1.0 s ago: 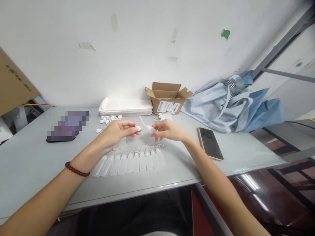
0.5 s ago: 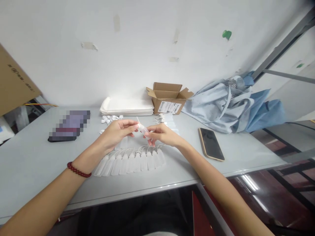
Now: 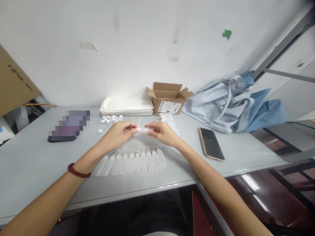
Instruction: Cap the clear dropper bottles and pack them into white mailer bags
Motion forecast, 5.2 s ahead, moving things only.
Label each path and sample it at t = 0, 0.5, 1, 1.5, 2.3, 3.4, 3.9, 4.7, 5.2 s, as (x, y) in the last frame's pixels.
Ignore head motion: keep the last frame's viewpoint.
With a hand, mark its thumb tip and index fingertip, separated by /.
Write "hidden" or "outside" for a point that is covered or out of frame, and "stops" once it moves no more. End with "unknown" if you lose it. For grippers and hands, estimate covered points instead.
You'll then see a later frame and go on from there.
clear dropper bottle: (146, 130) (148, 129) (148, 129) (148, 128) (147, 130) (142, 127) (145, 128) (147, 131) (154, 123)
small white bottle cap: (139, 129) (140, 127) (141, 128) (141, 126) (141, 129) (137, 126) (139, 126) (141, 130) (147, 123)
left hand: (140, 130)/(140, 131) (142, 128)/(141, 128) (141, 126)/(141, 135) (141, 126)/(141, 134) (143, 130)/(141, 136) (139, 123)/(138, 135) (141, 127)/(140, 130) (140, 132)/(138, 138) (134, 127)/(134, 129)
right hand: (146, 133)/(144, 130) (147, 122)/(150, 133) (147, 122)/(154, 134) (149, 119)/(157, 132) (149, 120)/(152, 132) (145, 127)/(144, 124) (147, 124)/(151, 132) (146, 125)/(153, 132) (155, 117)/(157, 122)

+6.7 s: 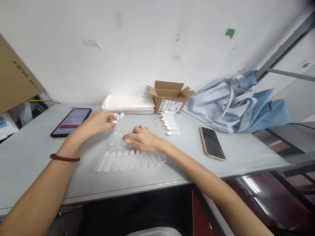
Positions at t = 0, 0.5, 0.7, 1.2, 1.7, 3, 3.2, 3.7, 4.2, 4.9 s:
clear dropper bottle: (125, 140) (133, 140) (137, 138) (142, 127) (143, 128) (143, 128) (143, 126) (144, 126) (144, 127) (145, 124)
small white bottle cap: (115, 121) (125, 119) (128, 121) (131, 122) (136, 121) (138, 121) (137, 120) (137, 123) stops
left hand: (115, 123)/(116, 120) (127, 121)/(128, 119) (130, 123)/(130, 121) (135, 123)/(132, 121) (137, 121)/(136, 120) (139, 121)/(137, 119) (138, 122)/(138, 116) (139, 124)/(140, 125) (140, 124)/(138, 127) (142, 126)/(142, 126)
right hand: (126, 142)/(123, 139) (133, 136)/(130, 138) (135, 135)/(133, 136) (141, 131)/(137, 130) (141, 129)/(141, 129) (140, 129)/(141, 131) (140, 128)/(142, 131) (141, 130)/(144, 128) (141, 129)/(143, 127) (146, 123)/(143, 126)

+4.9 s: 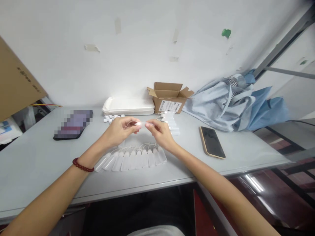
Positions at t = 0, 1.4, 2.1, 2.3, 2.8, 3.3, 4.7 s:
clear dropper bottle: (145, 125) (146, 126) (147, 127) (148, 126) (173, 109) (174, 110) hidden
small white bottle cap: (139, 124) (140, 125) (141, 126) (142, 125) (167, 108) (167, 111) hidden
clear dropper bottle: (162, 155) (162, 155) (162, 155) (162, 155) (162, 155) (162, 155) (150, 131)
small white bottle cap: hidden hidden hidden hidden hidden (111, 120) (139, 123)
left hand: (142, 127)/(142, 127) (142, 124)/(139, 136) (143, 128)/(141, 135) (143, 126)/(142, 131) (109, 118)/(110, 117) (111, 123)/(114, 121) (139, 123)/(139, 124)
right hand: (145, 124)/(143, 127) (146, 122)/(148, 131) (147, 119)/(155, 130) (150, 117)/(154, 127) (172, 110)/(171, 107) (174, 110)/(171, 106) (149, 133)/(151, 131)

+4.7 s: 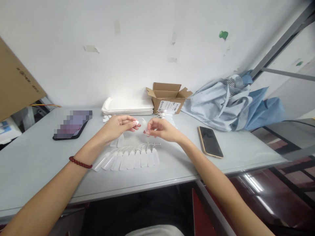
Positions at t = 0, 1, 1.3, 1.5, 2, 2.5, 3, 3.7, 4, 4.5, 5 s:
clear dropper bottle: (149, 130) (146, 128) (144, 129) (146, 128) (144, 129) (143, 124) (143, 124) (143, 124) (144, 125) (148, 127) (157, 119)
small white bottle cap: (137, 123) (139, 124) (137, 127) (140, 127) (138, 127) (136, 123) (137, 124) (138, 124) (138, 123) (143, 126) (150, 119)
left hand: (138, 123)/(138, 124) (139, 126)/(140, 124) (141, 123)/(137, 133) (142, 127)/(140, 131) (142, 127)/(140, 135) (139, 123)/(138, 129) (140, 122)/(138, 132) (141, 122)/(140, 132) (140, 121)/(138, 133) (143, 126)/(139, 136) (121, 123)/(122, 126)
right hand: (147, 133)/(150, 131) (147, 124)/(150, 124) (146, 125)/(149, 126) (146, 125)/(149, 126) (146, 124)/(149, 125) (145, 126)/(145, 122) (146, 125)/(144, 124) (147, 122)/(147, 127) (144, 126)/(143, 123) (146, 122)/(154, 129) (156, 118)/(156, 121)

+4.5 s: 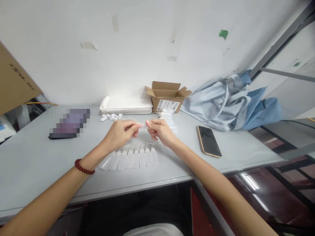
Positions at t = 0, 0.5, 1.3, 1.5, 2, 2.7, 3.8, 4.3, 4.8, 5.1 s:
clear dropper bottle: (147, 126) (156, 118) (171, 117) (170, 119) stops
small white bottle cap: (141, 125) (149, 118) (164, 117) (165, 118) (163, 120) stops
clear dropper bottle: (154, 156) (154, 156) (154, 156) (154, 156) (154, 156) (160, 146) (146, 128) (144, 128) (142, 131) (143, 132)
small white bottle cap: hidden hidden hidden (105, 121) (128, 125) (134, 131) (140, 123) (138, 124) (137, 126) (137, 127)
left hand: (141, 125)/(138, 136) (119, 122)/(120, 125) (104, 125)/(107, 125) (106, 125)/(107, 123) (130, 126)/(130, 126) (137, 133)/(137, 131) (141, 123)/(139, 122) (139, 124)/(138, 123) (138, 126)/(137, 126) (138, 127)/(137, 129)
right hand: (145, 121)/(153, 129) (155, 117)/(155, 120) (170, 120)/(170, 117) (170, 122)/(171, 118) (161, 141)/(167, 142) (157, 145)/(165, 149) (140, 131)/(148, 129) (137, 132)/(146, 130) (136, 134)/(144, 133) (136, 134)/(144, 134)

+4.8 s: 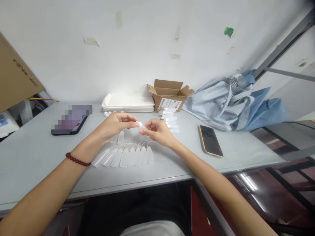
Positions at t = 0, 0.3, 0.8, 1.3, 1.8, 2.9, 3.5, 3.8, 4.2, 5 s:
left hand: (141, 124)/(140, 124) (141, 125)/(139, 127) (141, 124)/(140, 125) (139, 127)/(134, 135) (139, 125)/(140, 126) (141, 126)/(141, 129) (142, 123)/(138, 131) stops
right hand: (139, 132)/(146, 131) (138, 132)/(146, 132) (140, 130)/(144, 131) (137, 135)/(145, 133) (139, 130)/(144, 131) (140, 130)/(143, 131) (141, 129)/(142, 125) stops

